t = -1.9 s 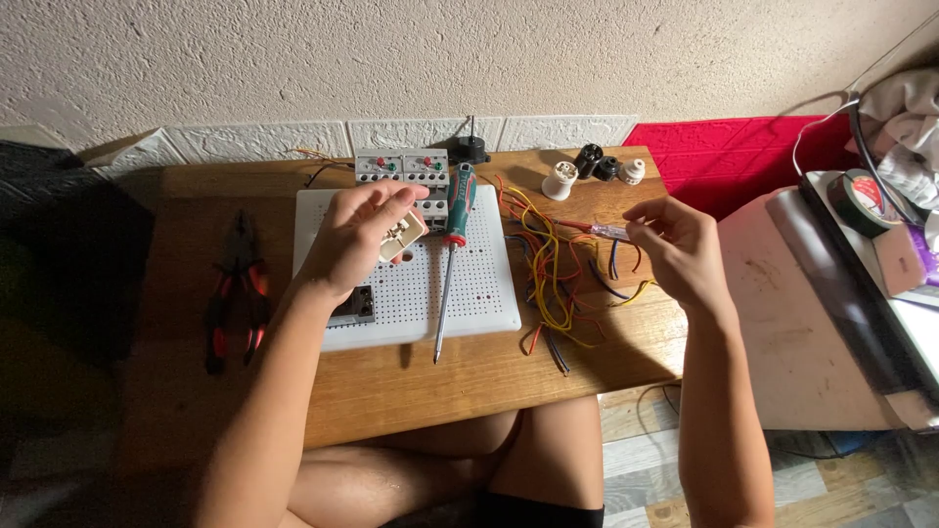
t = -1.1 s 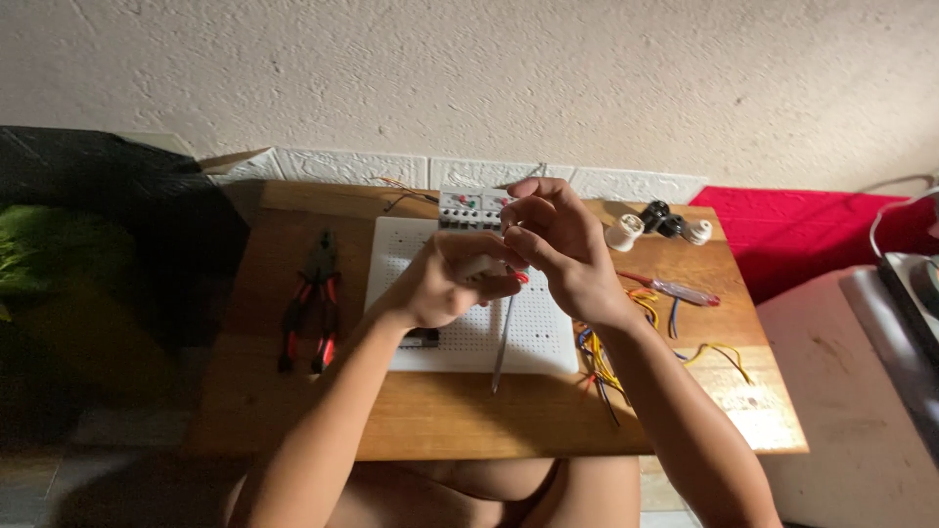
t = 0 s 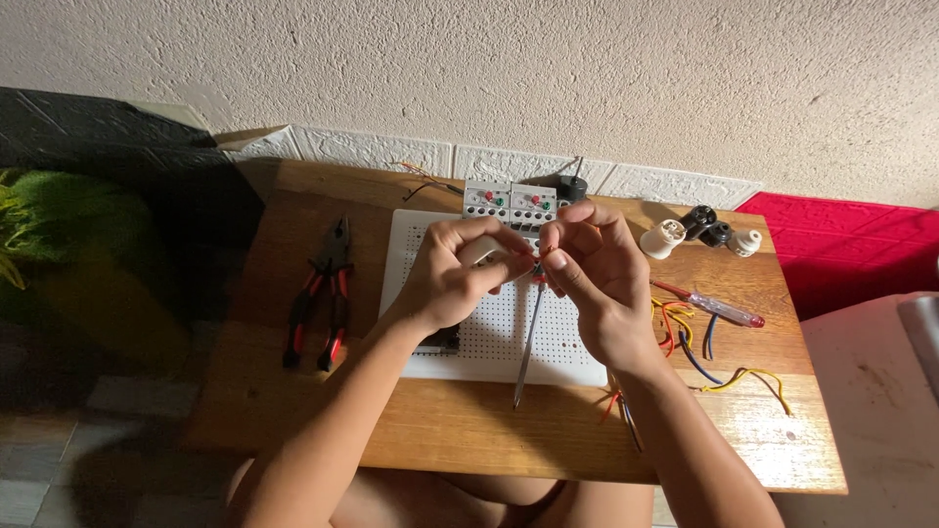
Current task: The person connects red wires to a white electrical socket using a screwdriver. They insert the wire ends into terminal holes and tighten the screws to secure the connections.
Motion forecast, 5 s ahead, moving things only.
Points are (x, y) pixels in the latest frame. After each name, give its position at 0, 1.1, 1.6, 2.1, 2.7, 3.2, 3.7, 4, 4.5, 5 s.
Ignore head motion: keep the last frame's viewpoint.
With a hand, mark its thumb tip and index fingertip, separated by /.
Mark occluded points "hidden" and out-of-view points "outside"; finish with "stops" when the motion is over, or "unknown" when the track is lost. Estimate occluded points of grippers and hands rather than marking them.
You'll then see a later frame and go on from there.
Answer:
white electrical socket: (486, 257) (484, 254) (486, 252) (482, 250) (490, 259) (490, 263) (505, 283) stops
short red wire: (537, 252) (537, 247) (569, 234) (534, 250) (535, 251) (528, 249) (528, 232) (515, 239) stops
left hand: (527, 259)/(535, 248) (523, 265)/(536, 253) (481, 208)/(517, 213) (523, 263)/(531, 255) (536, 274)/(542, 258) (528, 288)/(540, 263) (527, 252)/(555, 254) (529, 255)/(548, 255) (517, 258)/(523, 258) (521, 248)/(526, 251)
right hand: (552, 253)/(564, 211) (528, 257)/(530, 253) (551, 246)/(557, 244) (531, 257)/(529, 252) (540, 253)/(525, 251) (545, 252)/(529, 247) (537, 248)/(547, 233) (522, 250)/(551, 241) (529, 247)/(555, 239) (522, 252)/(547, 241)

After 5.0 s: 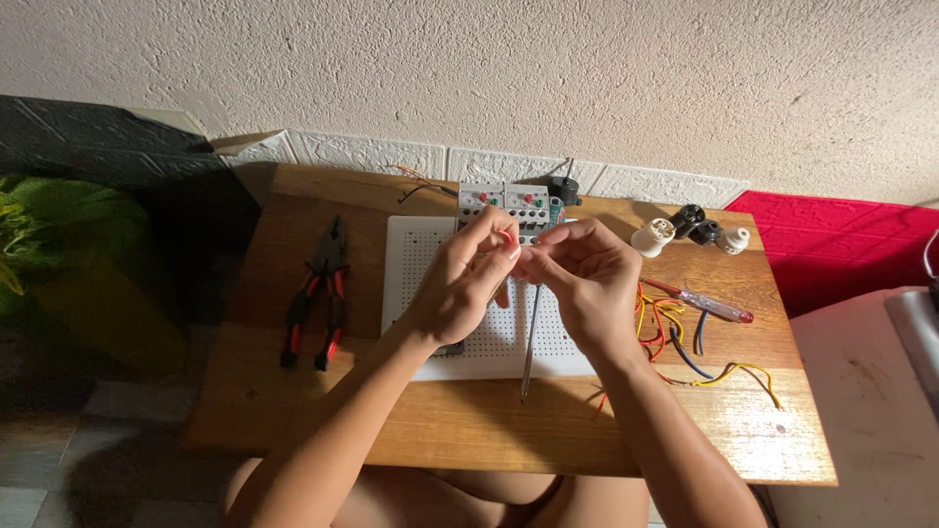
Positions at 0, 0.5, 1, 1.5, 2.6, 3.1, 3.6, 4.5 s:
white electrical socket: (496, 283) (488, 274) (483, 266) (471, 248) (463, 238) (463, 238) (457, 232) (440, 229)
short red wire: (506, 236) (482, 219) (466, 212) (437, 205) (419, 203) (410, 199) (407, 198) (392, 196)
green and red handled screwdriver: (537, 290) (540, 280) (623, 248) (674, 194) (645, 230) (638, 222) (625, 220) (610, 225)
left hand: (512, 247)/(517, 250) (492, 225)/(498, 230) (481, 217)/(491, 227) (458, 210)/(463, 217) (442, 207)/(452, 210) (432, 201)/(459, 212) (434, 208)/(438, 182) (416, 197)/(422, 201)
right hand: (514, 251)/(538, 240) (529, 274)/(572, 204) (626, 235)/(638, 166) (708, 198)/(760, 146) (679, 231)/(715, 207) (672, 218)/(699, 195) (646, 227)/(705, 180) (744, 207)/(770, 150)

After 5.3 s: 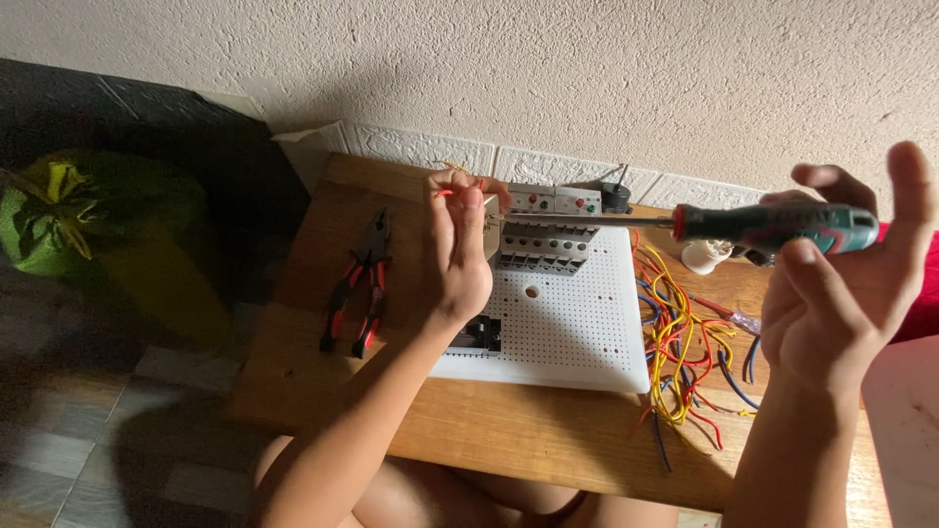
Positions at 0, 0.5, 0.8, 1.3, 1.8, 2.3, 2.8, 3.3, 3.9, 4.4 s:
white electrical socket: (491, 226) (493, 229) (492, 229) (493, 229) (494, 230) (493, 229) (495, 232) (495, 231) (514, 245) (536, 275)
short red wire: (448, 192) (452, 194) (450, 193) (451, 194) (450, 195) (449, 193) (453, 196) (452, 194) (475, 199) (520, 217)
green and red handled screwdriver: (671, 223) (672, 236) (669, 238) (670, 242) (668, 239) (667, 237) (671, 236) (671, 234) (622, 299) (592, 301)
left hand: (474, 196)/(476, 193) (476, 198)/(481, 198) (473, 197)/(478, 196) (472, 197)/(483, 191) (475, 198)/(477, 196) (475, 197)/(479, 198) (478, 201)/(483, 196) (478, 200)/(483, 195) (500, 206)/(507, 211) (538, 218)/(555, 233)
right hand: (795, 246)/(906, 153) (805, 259)/(890, 162) (831, 218)/(848, 176) (820, 226)/(853, 179) (805, 229)/(826, 192) (808, 233)/(834, 198) (831, 246)/(842, 184) (816, 233)/(836, 196) (641, 224)/(665, 207) (599, 236)/(620, 213)

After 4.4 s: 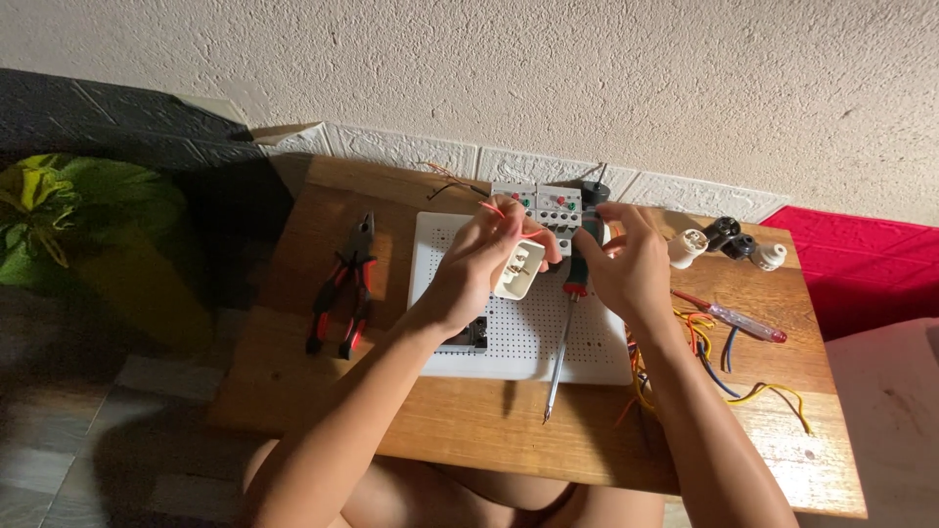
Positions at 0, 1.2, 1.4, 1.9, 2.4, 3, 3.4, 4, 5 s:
white electrical socket: (518, 270) (539, 277) (537, 289) (525, 300) (509, 268) (522, 276) (522, 278) (523, 277) (537, 277)
short red wire: (502, 214) (563, 263) (580, 250) (586, 270) (552, 273) (550, 265) (550, 264) (546, 265) (565, 257)
left hand: (518, 214)/(536, 229) (552, 290)/(568, 299) (559, 266)/(571, 280) (554, 258)/(561, 285) (506, 206)/(531, 220) (527, 228)/(545, 216) (524, 228)/(542, 214) (527, 226)/(546, 212) (528, 259)/(545, 211)
right hand: (580, 233)/(600, 209) (564, 266)/(557, 261) (592, 245)/(591, 237) (555, 262)/(555, 251) (548, 269)/(553, 272) (560, 263)/(560, 264) (557, 263)/(557, 268) (554, 263)/(551, 270) (560, 251)/(567, 247)

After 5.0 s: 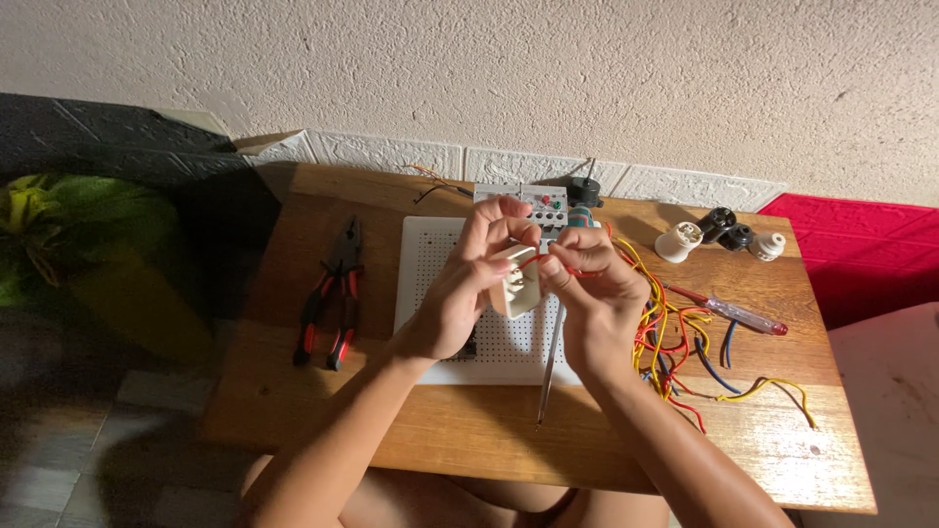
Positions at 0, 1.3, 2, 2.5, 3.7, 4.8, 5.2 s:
white electrical socket: (516, 282) (545, 296) (540, 268) (541, 262) (552, 299) (550, 289) (550, 289)
short red wire: (546, 260) (548, 264) (562, 228) (559, 224) (575, 255) (570, 248) (570, 248)
green and red handled screwdriver: (559, 312) (559, 312) (559, 312) (582, 307) (805, 247) (726, 248) (722, 248)
left hand: (505, 264)/(523, 213) (537, 299)/(557, 287) (542, 294)/(547, 252) (544, 286)/(546, 248) (559, 324)/(562, 281) (554, 306)/(558, 273) (556, 307)/(557, 275)
right hand: (540, 254)/(547, 250) (555, 266)/(554, 270) (583, 258)/(608, 210) (536, 284)/(573, 205) (839, 245)/(928, 191) (761, 235)/(932, 217) (755, 234)/(924, 223)

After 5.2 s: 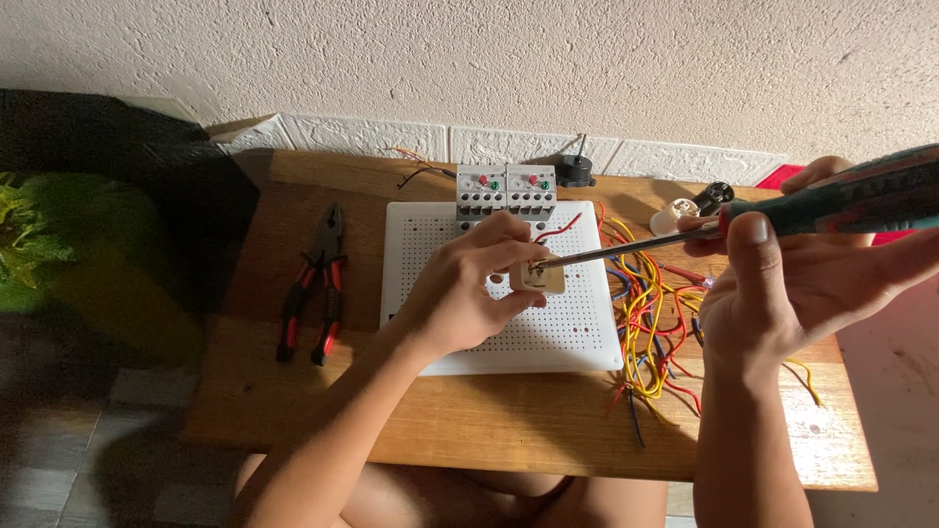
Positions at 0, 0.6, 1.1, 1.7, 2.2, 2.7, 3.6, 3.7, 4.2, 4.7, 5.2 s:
white electrical socket: (538, 274) (538, 276) (537, 278) (534, 250) (519, 240) stops
short red wire: (559, 230) (559, 233) (559, 234) (543, 202) (526, 189) stops
green and red handled screwdriver: (717, 227) (715, 234) (704, 236) (699, 168) (587, 121) (561, 151) hidden hidden (583, 161) (588, 162) (593, 164)
left hand: (545, 293)/(545, 259) (544, 305)/(547, 262) (543, 301)/(543, 263) (543, 272)/(535, 233) (534, 264)/(514, 230) (533, 265)/(519, 222) (532, 261)/(513, 223) stops
right hand: (754, 210)/outside (748, 218)/(934, 202) (727, 204)/outside (879, 88)/outside outside (929, 96)/outside (914, 78)/outside (876, 80)/outside (886, 81)/outside outside/(792, 66) outside

